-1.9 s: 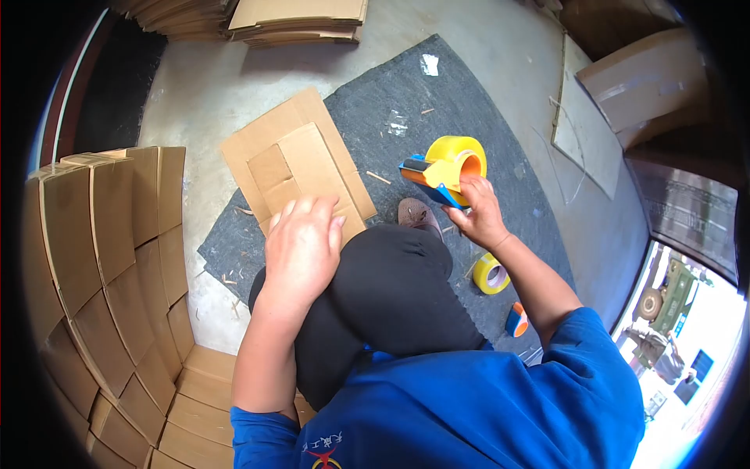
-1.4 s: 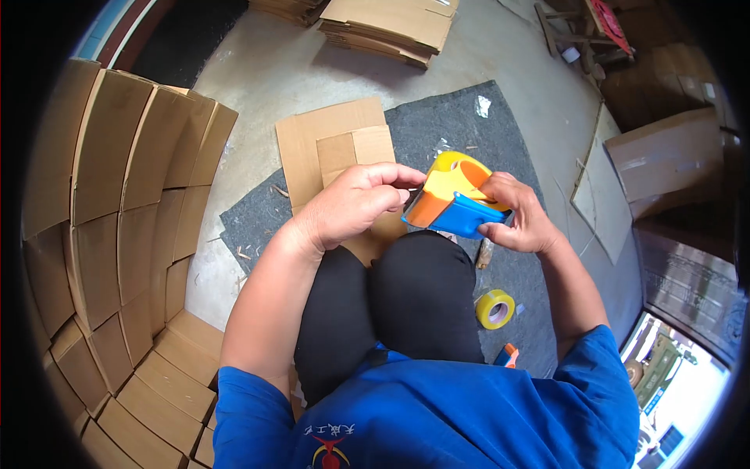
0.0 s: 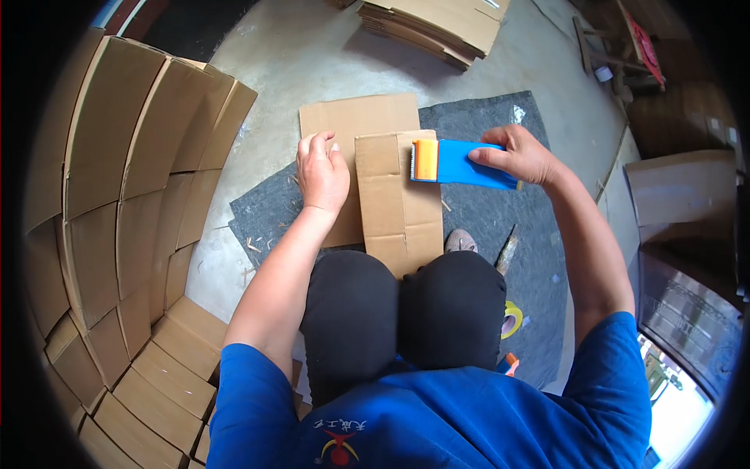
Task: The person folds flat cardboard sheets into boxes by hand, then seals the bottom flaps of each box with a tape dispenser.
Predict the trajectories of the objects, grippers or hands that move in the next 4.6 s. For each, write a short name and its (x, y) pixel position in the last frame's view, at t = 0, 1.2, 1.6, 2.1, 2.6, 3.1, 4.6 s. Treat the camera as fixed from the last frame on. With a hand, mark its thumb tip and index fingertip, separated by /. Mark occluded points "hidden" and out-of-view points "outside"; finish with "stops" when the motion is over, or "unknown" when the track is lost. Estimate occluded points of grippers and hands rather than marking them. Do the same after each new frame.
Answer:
yellow and blue tape dispenser: (459, 163) (468, 164) (485, 170) (480, 199) (558, 361) (468, 322) (478, 272)
brown cardboard box: (398, 199) (417, 197) (406, 195) (407, 231) (407, 231) (407, 231) (400, 217)
left hand: (341, 149)/(333, 135) (399, 134)/(394, 135) (343, 127)/(370, 134) (325, 153)/(303, 138) (473, 390)/(528, 355) (387, 290)/(391, 285) (442, 292)/(421, 246)
right hand: (471, 158)/(485, 163) (476, 163)/(493, 163) (452, 173)/(445, 141) (488, 199)/(501, 197) (589, 387)/(591, 328) (481, 331)/(489, 294) (487, 275)/(493, 256)

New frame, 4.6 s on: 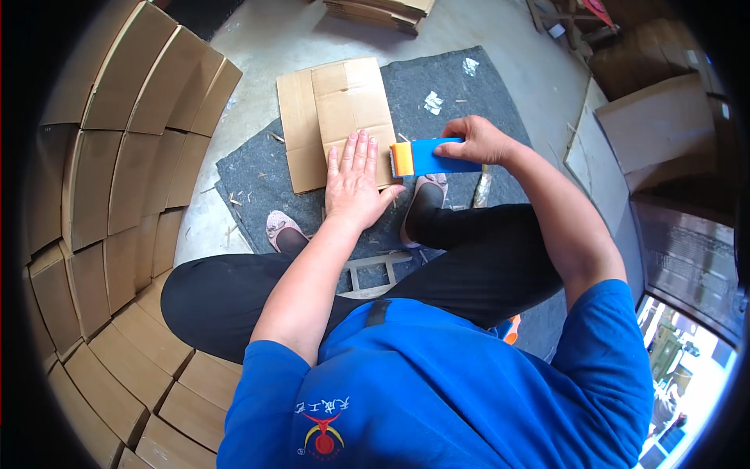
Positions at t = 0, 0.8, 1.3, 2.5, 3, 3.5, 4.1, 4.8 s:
yellow and blue tape dispenser: (431, 157) (448, 165) (429, 191) (417, 122) (369, 165) (343, 138) (327, 136) (329, 142)
brown cardboard box: (354, 123) (358, 116) (356, 121) (340, 143) (340, 143) (340, 143) (340, 143) (339, 151)
left hand: (401, 186)/(373, 138) (391, 187)/(375, 135) (378, 112)/(361, 89) (286, 139)/(294, 143) (299, 153)/(326, 156) (252, 153)/(255, 154) (270, 152)/(271, 155) (292, 143)/(285, 145)
right hand: (438, 152)/(446, 145) (412, 175)/(412, 148) (393, 215)/(391, 210) (433, 128)/(433, 96) (386, 170)/(377, 144) (339, 132)/(355, 112) (320, 130)/(335, 117) (323, 135)/(339, 119)

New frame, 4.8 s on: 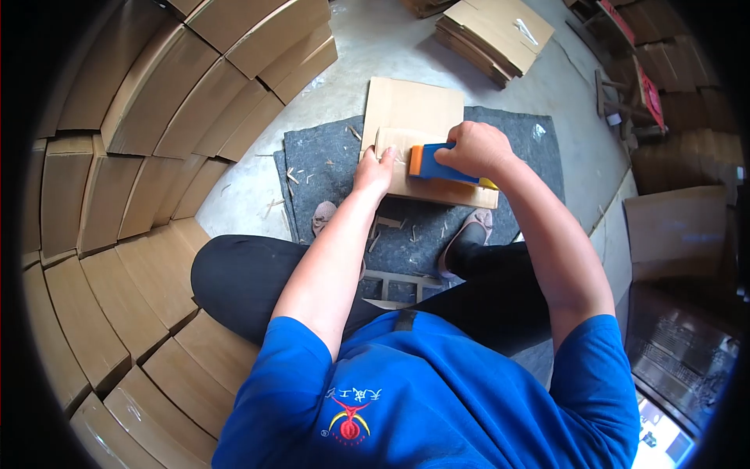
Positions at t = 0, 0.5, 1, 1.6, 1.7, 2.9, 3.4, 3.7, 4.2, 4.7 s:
yellow and blue tape dispenser: (443, 164) (518, 174) (527, 181) (530, 184) (531, 186) (547, 190) (525, 187) (526, 198) (531, 213) (524, 213)
brown cardboard box: (427, 171) (435, 169) (442, 169) (440, 167) (442, 168) (445, 171) (448, 168) (461, 169) (479, 168) (479, 166)
left hand: (390, 147)/(376, 146) (378, 143)/(371, 142) (385, 148)/(365, 132) (481, 171)/(477, 141) (481, 171)/(477, 141) (502, 200)/(505, 165) (501, 198)/(503, 170) (489, 182)/(504, 163) (493, 177)/(503, 156) (496, 175)/(502, 154)
right hand: (444, 157)/(455, 147) (523, 171)/(524, 163) (532, 180)/(530, 169) (535, 184)/(532, 172) (537, 185)/(531, 172) (552, 190)/(548, 180) (527, 191)/(528, 187) (499, 198)/(498, 184) (519, 210)/(521, 201) (502, 206)/(502, 177)

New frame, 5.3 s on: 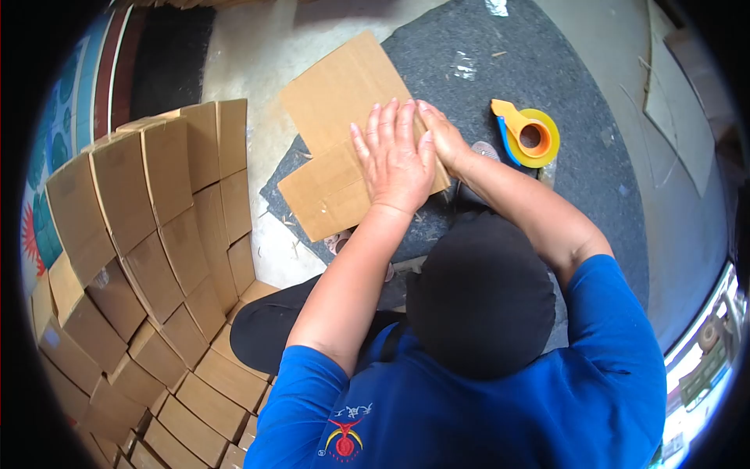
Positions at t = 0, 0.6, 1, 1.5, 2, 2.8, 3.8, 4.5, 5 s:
brown cardboard box: (357, 182) (373, 167) (386, 142) (266, 154) (127, 219) (89, 227) (43, 227) (49, 232) (40, 244)
left hand: (429, 137)/(409, 104) (393, 151)/(362, 118) (284, 210)/(300, 197) (209, 283)/(180, 274) (106, 363)/(88, 371) unknown
right hand: (422, 104)/(414, 102) (406, 128)/(408, 95) (424, 112)/(417, 100) (296, 355)/(272, 161) (111, 305)/(103, 219) (80, 287)/(72, 217) unknown

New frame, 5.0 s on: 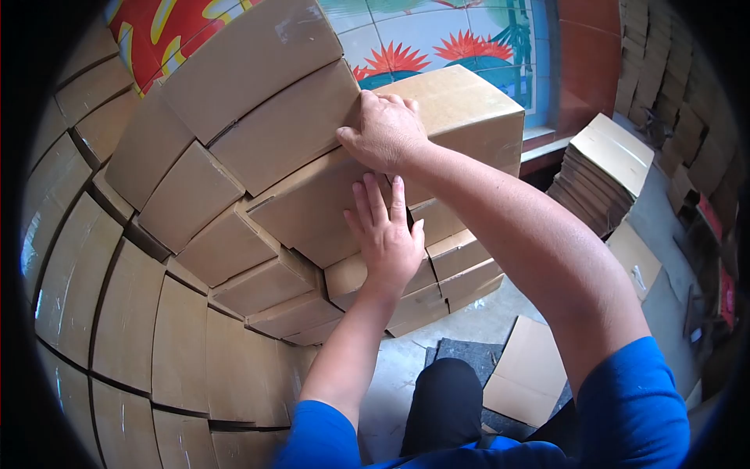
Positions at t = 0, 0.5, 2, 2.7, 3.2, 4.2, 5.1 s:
brown cardboard box: (457, 127) (444, 140) stops
brown foldable cardboard box blank: (526, 371) (526, 371) (531, 371) (544, 407) (545, 401) (529, 401) (532, 405)
left hand: (416, 224)/(394, 177) (435, 235)/(416, 198) (496, 389)/(481, 381) (536, 452)/(530, 439) (550, 423)/(548, 415) (521, 394)/(512, 394) (525, 454)/(521, 450)
right hand: (349, 132)/(370, 111) (454, 323)/(451, 286) (543, 422)/(552, 412) (590, 431)/(594, 410) (553, 407)/(551, 404) (547, 443)/(552, 437) (538, 446)/(553, 430)

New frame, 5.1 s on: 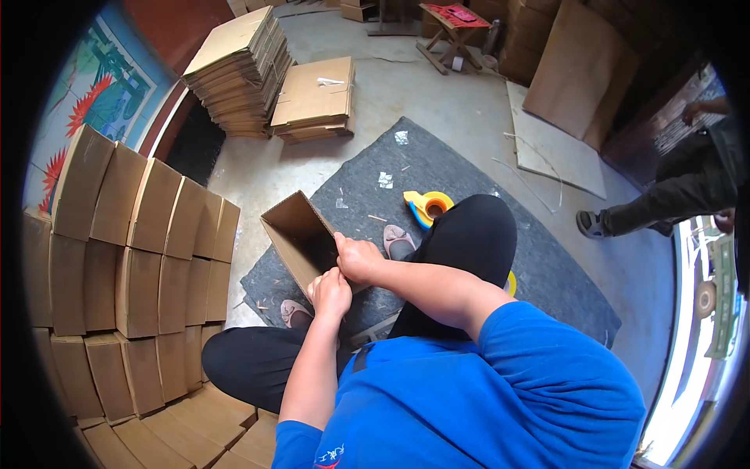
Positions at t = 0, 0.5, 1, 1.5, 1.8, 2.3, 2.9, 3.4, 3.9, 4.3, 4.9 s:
yellow and blue tape dispenser: (428, 208) (428, 208) (428, 208) (428, 208) (428, 208) (428, 208) (428, 208) (428, 208) (429, 205) (417, 198) (369, 187)
left hand: (340, 273)/(339, 275) (344, 272)/(336, 271) (304, 221)/(293, 202) (304, 236)/(295, 221) (306, 239)/(281, 238) (317, 243)/(297, 232) (320, 245)/(301, 230) (320, 245)/(302, 231) (318, 243)/(302, 231) (312, 244)/(302, 231) (304, 237)/(299, 235)
right hand: (342, 256)/(338, 233) (339, 261)/(340, 228) (344, 253)/(342, 228) (344, 252)/(340, 227) (337, 258)/(330, 230) (319, 230)/(326, 219) (304, 223)/(292, 203) (349, 149)/(349, 134) (417, 224)/(431, 218) (416, 209)/(426, 209) (380, 165)/(369, 179)

